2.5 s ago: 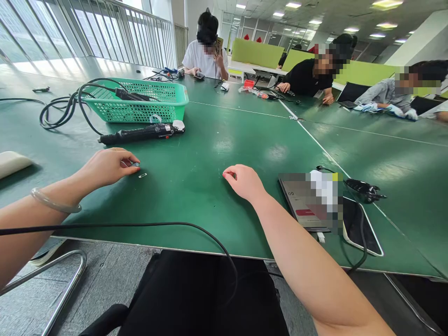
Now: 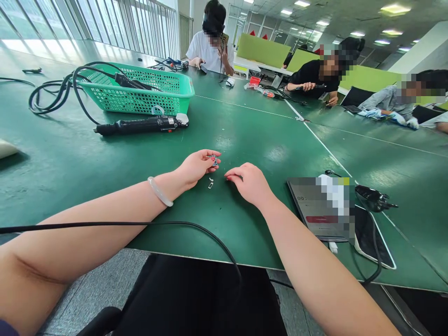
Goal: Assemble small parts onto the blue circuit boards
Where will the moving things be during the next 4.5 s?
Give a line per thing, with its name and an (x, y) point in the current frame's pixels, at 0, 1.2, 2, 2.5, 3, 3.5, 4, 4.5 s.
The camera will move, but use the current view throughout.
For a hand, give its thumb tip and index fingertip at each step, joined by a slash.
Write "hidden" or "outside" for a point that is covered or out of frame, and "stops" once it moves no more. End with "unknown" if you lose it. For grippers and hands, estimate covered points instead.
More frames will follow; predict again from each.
small blue circuit board: (215, 161) (228, 169) (225, 169) (226, 168) (226, 169) (225, 169) (223, 168) (214, 168)
left hand: (214, 159)/(220, 157) (230, 178)/(237, 164) (230, 170)/(233, 164) (228, 176)/(232, 160) (228, 177)/(233, 162) (230, 177)/(233, 165) (223, 172)/(228, 164) (218, 171)/(220, 170)
right hand: (229, 175)/(223, 178) (230, 163)/(233, 171) (230, 169)/(228, 170) (231, 167)/(229, 171) (232, 167)/(229, 172) (231, 169)/(229, 174) (229, 167)/(227, 173) (233, 163)/(230, 169)

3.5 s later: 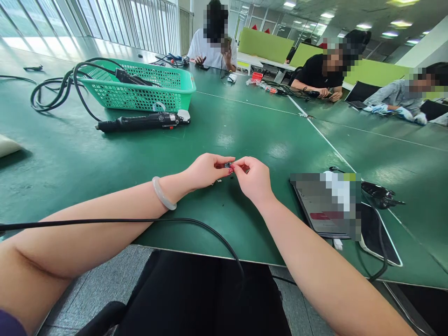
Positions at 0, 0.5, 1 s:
small blue circuit board: (228, 165) (226, 165) (217, 165)
left hand: (233, 173)/(236, 161) (225, 168)/(230, 161) (221, 168)/(222, 167)

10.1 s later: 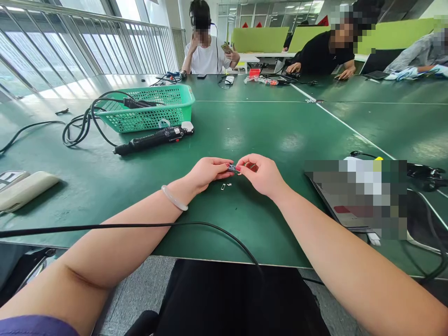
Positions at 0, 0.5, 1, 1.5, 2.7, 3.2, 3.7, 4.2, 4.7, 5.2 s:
left hand: (229, 165)/(235, 164) (232, 164)/(237, 164) (230, 162)/(235, 163) (231, 162)/(236, 160) (234, 167)/(236, 162) (234, 168)/(236, 162) (231, 167)/(233, 161) (233, 169)/(235, 164) (233, 170)/(236, 166) (235, 172)/(233, 166)

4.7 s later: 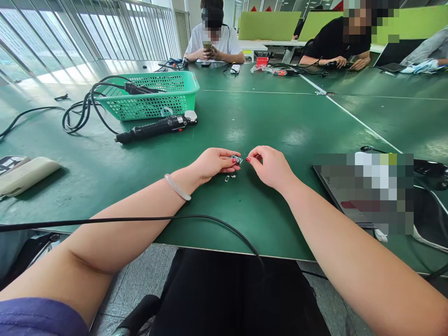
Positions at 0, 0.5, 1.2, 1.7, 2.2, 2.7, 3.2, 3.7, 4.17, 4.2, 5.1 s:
small blue circuit board: (237, 160) (237, 159) (237, 158) (230, 153) (237, 161) (238, 161) (231, 154) (231, 154) (233, 158) (235, 159) (238, 164)
silver U-shaped metal clip: (227, 178) (227, 178) (227, 178) (227, 178) (227, 178) (227, 178) (229, 176) (231, 175) (240, 165) stops
tiny silver metal contact: (233, 175) (233, 175) (233, 175) (231, 176) (240, 158) hidden hidden hidden hidden hidden hidden
left hand: (238, 161)/(241, 157) (240, 164)/(237, 158) (239, 163)/(236, 158) (233, 156)/(230, 153) (241, 166)/(237, 160) (240, 164)/(237, 160) (234, 156)/(231, 153) (234, 157)/(231, 154) (236, 162)/(234, 156) (237, 163)/(235, 157) (241, 170)/(239, 163)
right hand: (249, 157)/(249, 162) (245, 155)/(245, 160) (246, 153)/(241, 157) (232, 176)/(231, 177) (242, 157)/(241, 160) (245, 152)/(240, 155) (229, 178)/(227, 182) (236, 172)/(235, 177) (247, 162)/(244, 167) stops

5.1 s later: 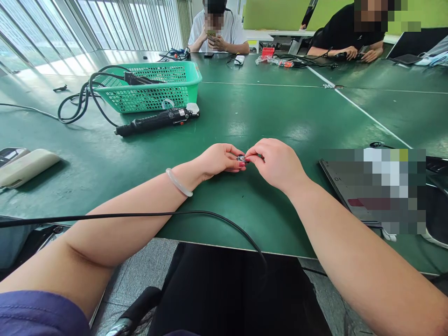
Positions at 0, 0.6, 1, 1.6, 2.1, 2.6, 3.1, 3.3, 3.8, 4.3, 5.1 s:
small blue circuit board: (241, 159) (242, 158) (243, 159) (243, 154) (245, 150) (223, 147) (161, 145) (150, 149) (158, 162) (161, 158) hidden
left hand: (244, 165)/(242, 157) (244, 164)/(242, 158) (244, 164)/(242, 158) (245, 164)/(242, 154) (246, 150)/(245, 153) (230, 151)/(234, 147) (173, 150)/(169, 148) (160, 156)/(154, 151) (161, 164)/(161, 159) (178, 162)/(175, 159) (234, 138)/(238, 135)
right hand: (250, 155)/(247, 161) (253, 152)/(247, 158) (249, 161)/(244, 158) (248, 157)/(246, 155) (247, 153)/(246, 151) (236, 158)/(240, 155) (253, 146)/(252, 154) (256, 144)/(255, 152) (255, 146)/(253, 154) (251, 150)/(250, 157) (236, 168)/(229, 165)

